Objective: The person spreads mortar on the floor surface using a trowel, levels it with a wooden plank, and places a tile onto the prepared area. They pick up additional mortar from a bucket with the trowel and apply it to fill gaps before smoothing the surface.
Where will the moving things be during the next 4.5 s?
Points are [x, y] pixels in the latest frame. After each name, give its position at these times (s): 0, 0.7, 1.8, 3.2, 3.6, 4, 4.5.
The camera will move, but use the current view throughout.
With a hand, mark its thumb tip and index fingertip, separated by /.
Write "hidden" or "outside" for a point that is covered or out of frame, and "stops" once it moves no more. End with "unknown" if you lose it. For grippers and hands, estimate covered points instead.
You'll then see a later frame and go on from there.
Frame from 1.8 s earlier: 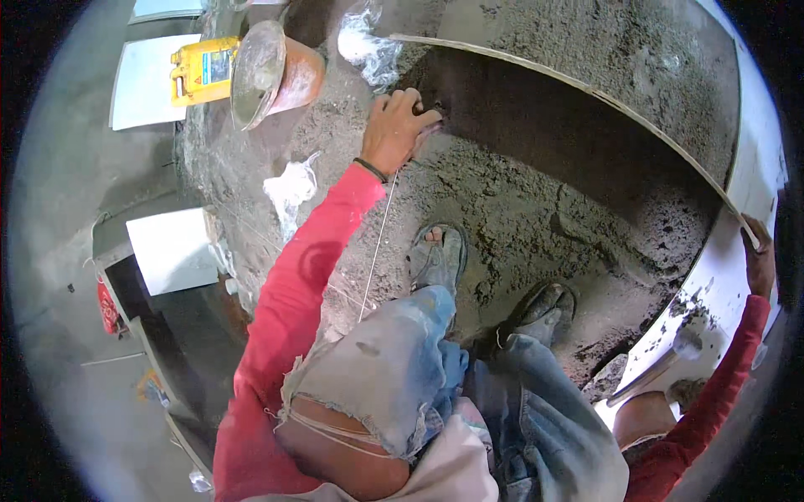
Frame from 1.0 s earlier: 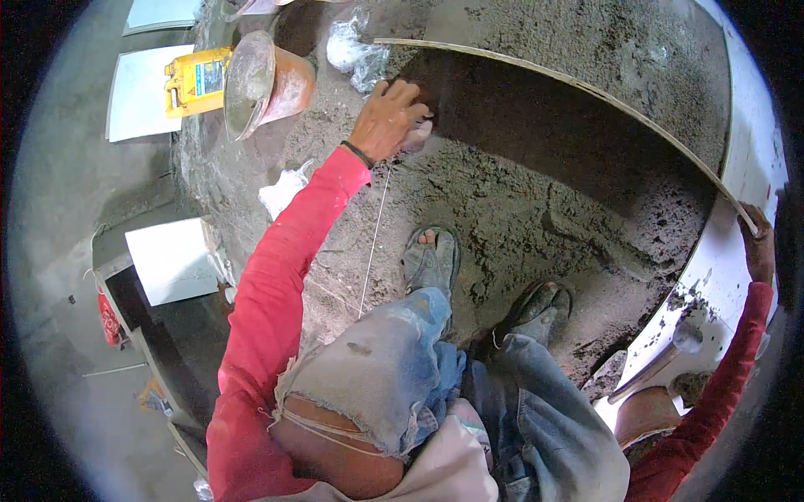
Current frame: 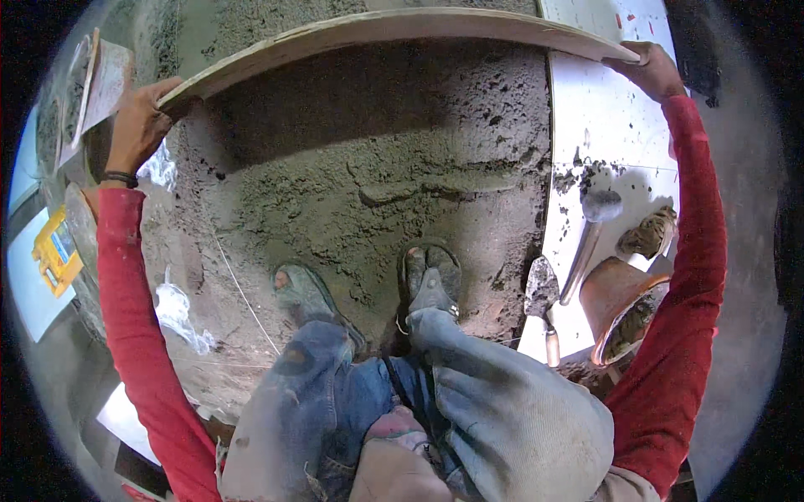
long wooden plank: [400, 26] [394, 117] [383, 42] [397, 217] outside outside outside
left hand: [188, 104]/[187, 88] [209, 188]/[210, 165] [186, 115]/[185, 109] [228, 274]/[231, 249] [165, 79]/[172, 52] [159, 11]/outside [184, 30]/[192, 16]
right hand: [607, 61]/[612, 48] [624, 122]/[621, 110] [611, 72]/[615, 59] [626, 170]/[621, 155] [614, 36]/[616, 24] outside outside

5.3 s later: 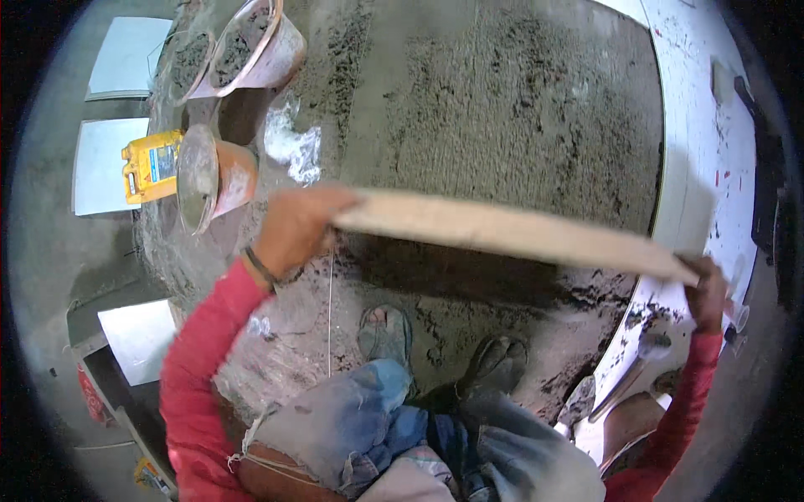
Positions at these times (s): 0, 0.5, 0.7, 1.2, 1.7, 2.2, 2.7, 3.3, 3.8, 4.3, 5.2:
long wooden plank: [515, 235] [622, 9] [650, 17] [617, 1] [627, 5] [644, 67] [532, 201] [499, 301] [508, 244] [524, 178] [528, 280]
left hand: [327, 219]/[354, 198] outside outside outside outside [355, 10]/outside [339, 188]/[368, 166] [341, 291]/[363, 270] [336, 246]/[358, 222] [335, 182]/[363, 159] [319, 273]/[350, 243]
right hand: [684, 277]/[682, 258] [671, 42]/[676, 33] [677, 37]/[680, 32] unknown

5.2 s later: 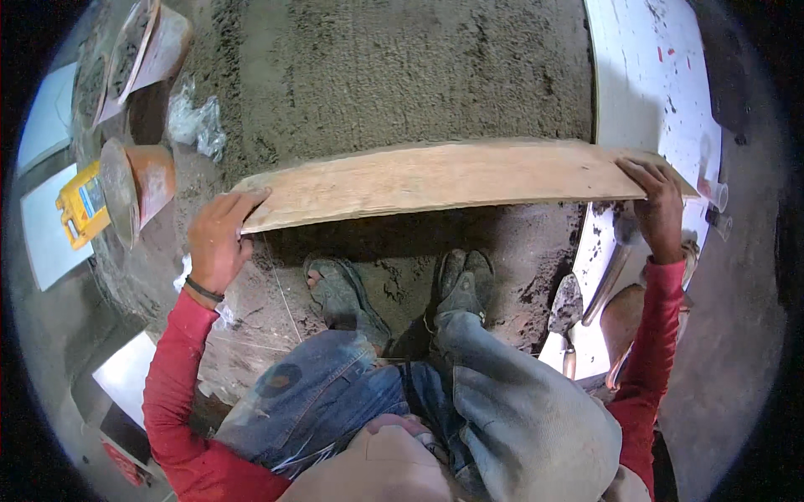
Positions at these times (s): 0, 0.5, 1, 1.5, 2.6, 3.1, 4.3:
long wooden plank: [459, 176] [481, 219] outside outside outside hidden hidden
steel trowel with wooden handle: [565, 314] [565, 314] [565, 314] [554, 296] outside [461, 108] [391, 3]
left hand: [242, 235]/[262, 193] [254, 260]/[275, 227] [172, 131]/[155, 83] [220, 80]/[233, 84] outside unknown
right hand: [637, 194]/[625, 160] [635, 232]/[626, 203] unknown

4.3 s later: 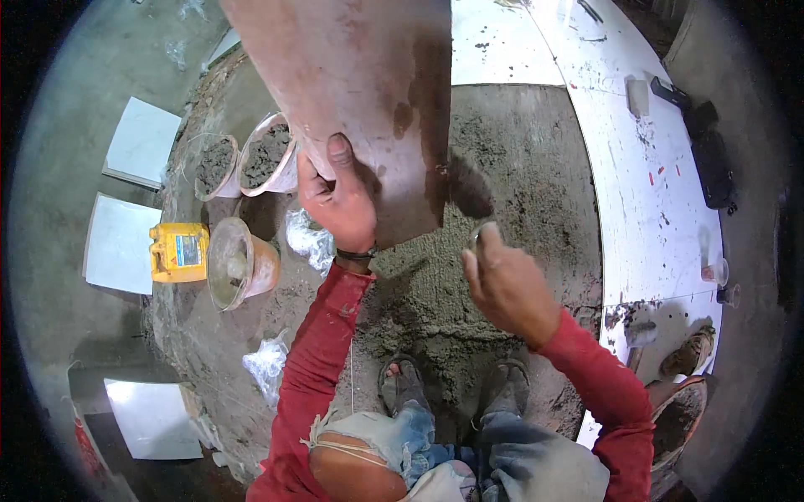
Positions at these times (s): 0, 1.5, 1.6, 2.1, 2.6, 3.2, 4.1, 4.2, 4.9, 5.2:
long wooden plank: [358, 63] [246, 66] [224, 64] [247, 75] [237, 98] [270, 172] [225, 244] [226, 243] [223, 249] [241, 256]
steel trowel with wooden handle: [470, 198] [414, 250] [431, 279] outside [461, 168] [485, 223] [575, 368] [574, 363] [554, 330] [519, 353]
left hand: [330, 143]/[336, 140] [249, 152]/[280, 153] [235, 149]/[268, 146] [327, 150]/[297, 142] [278, 133]/[256, 135] [206, 160]/[186, 190] [154, 247]/[141, 253] [157, 244]/[142, 250] [167, 248]/[146, 259] [168, 244]/[151, 247]
right hand: [470, 255]/[485, 243] [440, 310]/[445, 283] [461, 319]/[461, 294] [542, 102]/[543, 88] [480, 242]/[492, 226] [478, 281]/[495, 266] [570, 392]/[578, 389] [569, 392]/[577, 388] [534, 366]/[540, 362] [533, 384]/[541, 383]

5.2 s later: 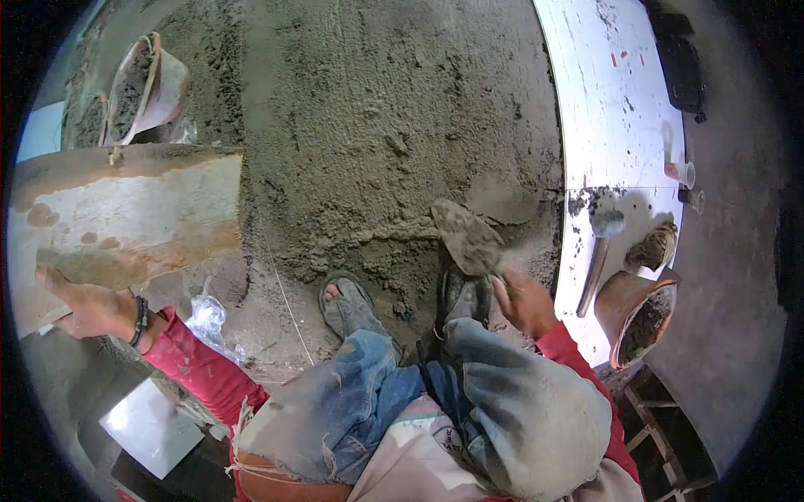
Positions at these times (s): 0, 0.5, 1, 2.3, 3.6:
long wooden plank: [119, 226] [126, 221] [122, 228] [105, 256] [106, 343]
steel trowel with wooden handle: [475, 245] [507, 243] [544, 113] outside outside
left hand: [43, 269]/[39, 279] [46, 263]/[43, 273] [55, 276]/[53, 284] [65, 294]/[61, 303] [96, 372]/[100, 375]
right hand: [499, 282]/[506, 279] [515, 287]/[524, 291] [559, 166]/[558, 171] outside/[525, 14] [306, 10]/[311, 9]

